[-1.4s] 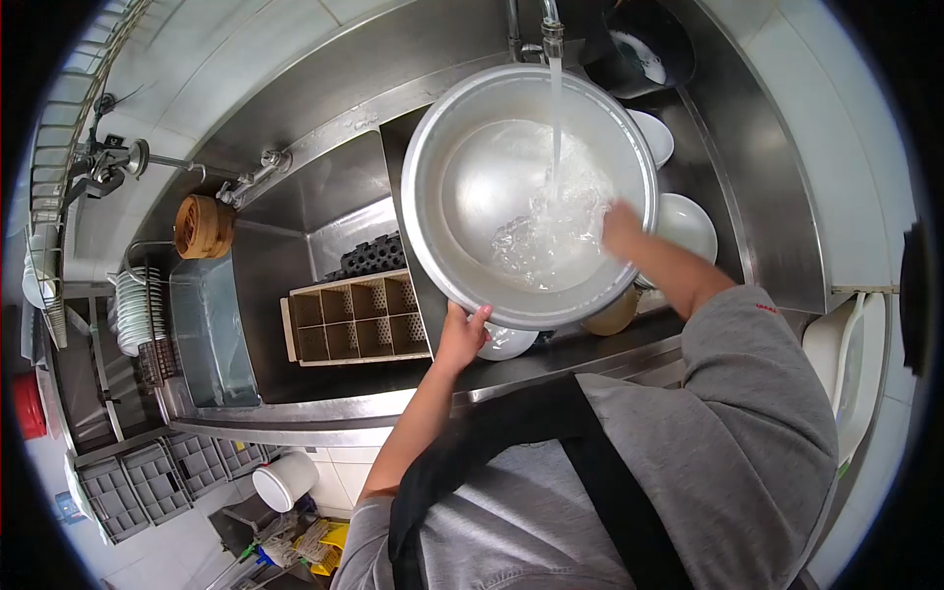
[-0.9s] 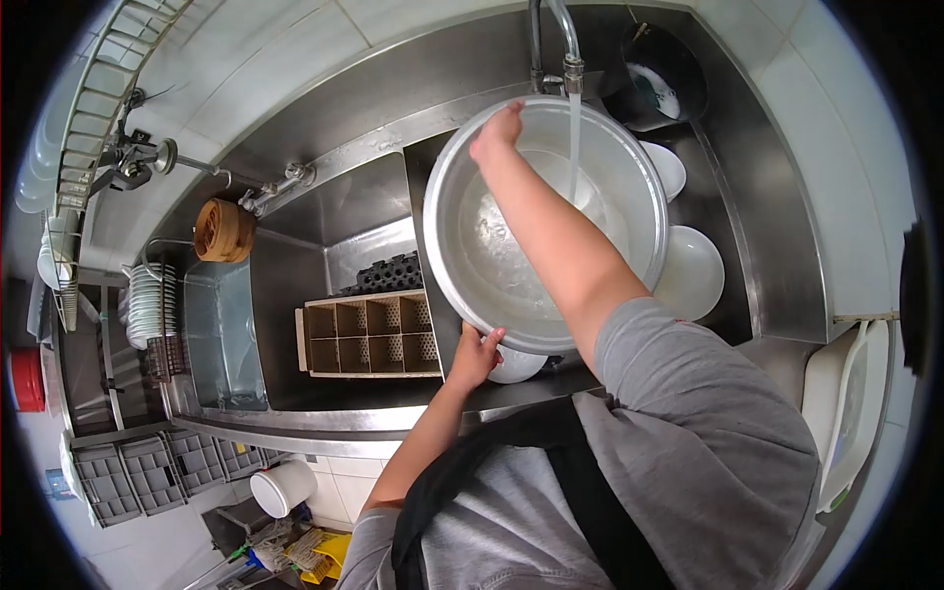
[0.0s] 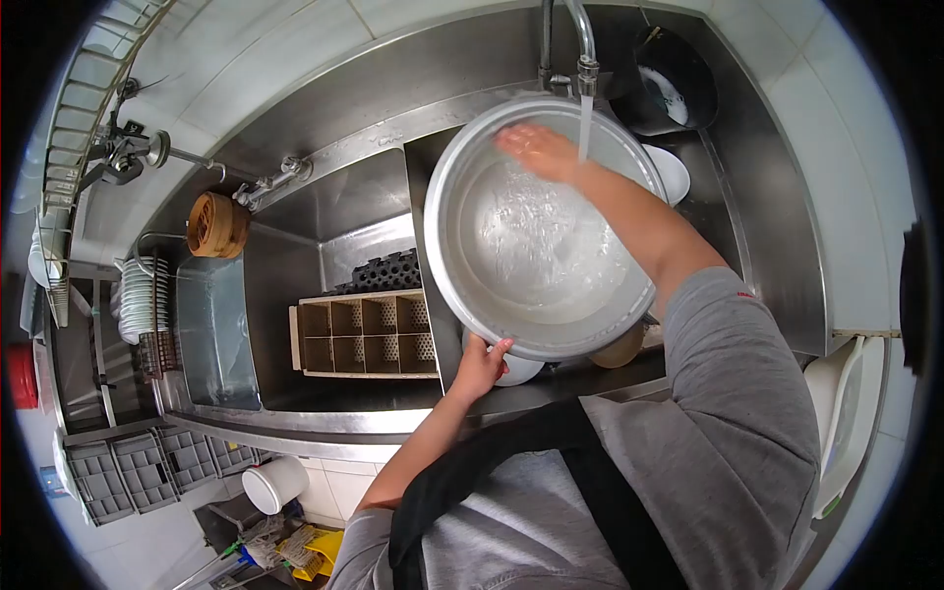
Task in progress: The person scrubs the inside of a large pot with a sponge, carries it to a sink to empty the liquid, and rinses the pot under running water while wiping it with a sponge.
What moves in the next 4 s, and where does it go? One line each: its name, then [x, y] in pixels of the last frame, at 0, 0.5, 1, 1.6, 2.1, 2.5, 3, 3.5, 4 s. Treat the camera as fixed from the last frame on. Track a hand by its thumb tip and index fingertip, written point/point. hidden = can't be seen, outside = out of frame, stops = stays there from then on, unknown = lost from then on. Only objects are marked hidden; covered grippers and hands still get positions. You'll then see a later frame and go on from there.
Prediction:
large aluminum pot: [543, 229] [545, 230] [548, 229] [540, 228] [536, 237] [539, 240] [508, 261] [506, 315] [570, 283]
left hand: [509, 340]/[493, 324] [508, 339]/[492, 328] [507, 344]/[489, 337] [498, 326]/[480, 318] [504, 348]/[487, 339] [500, 346]/[482, 335] [485, 348]/[467, 306] [779, 363]/[726, 306] [845, 393]/[780, 398]
right hand: [526, 162]/[508, 145] [601, 257]/[601, 246] [539, 127]/[530, 125] [552, 90]/[557, 91] [582, 49]/[571, 49] [623, 185]/[641, 175] [596, 237]/[606, 239] [503, 313]/[514, 301] [522, 316]/[528, 307]

